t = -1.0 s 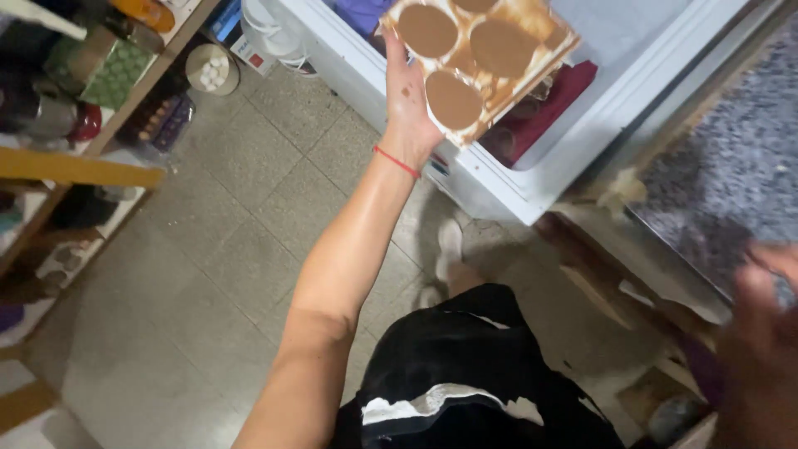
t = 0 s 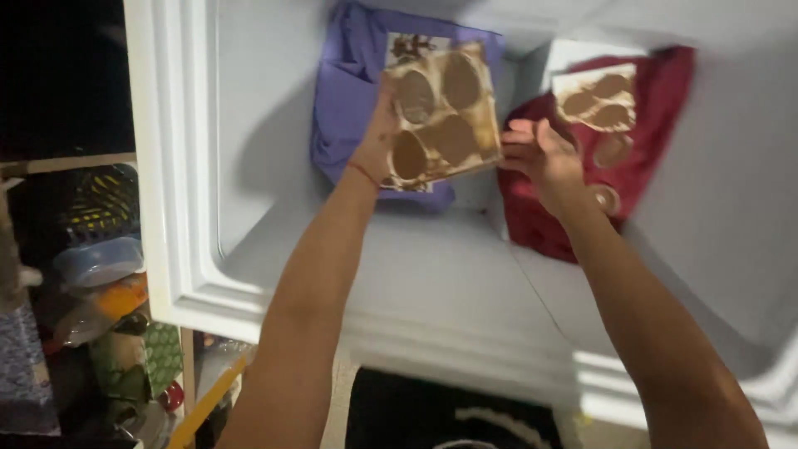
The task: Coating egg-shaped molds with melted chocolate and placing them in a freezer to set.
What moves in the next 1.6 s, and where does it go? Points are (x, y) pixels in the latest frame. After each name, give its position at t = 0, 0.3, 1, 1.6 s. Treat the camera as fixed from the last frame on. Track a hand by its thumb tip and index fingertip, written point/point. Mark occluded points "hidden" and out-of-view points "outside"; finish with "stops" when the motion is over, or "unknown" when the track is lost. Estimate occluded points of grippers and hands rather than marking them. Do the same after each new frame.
left hand: (392, 70)/(439, 80) (419, 89)/(416, 76) (412, 72)/(428, 97) (403, 108)/(410, 98)
right hand: (544, 120)/(512, 126) (487, 127)/(482, 122) (475, 129)/(473, 122) (473, 131)/(466, 126)

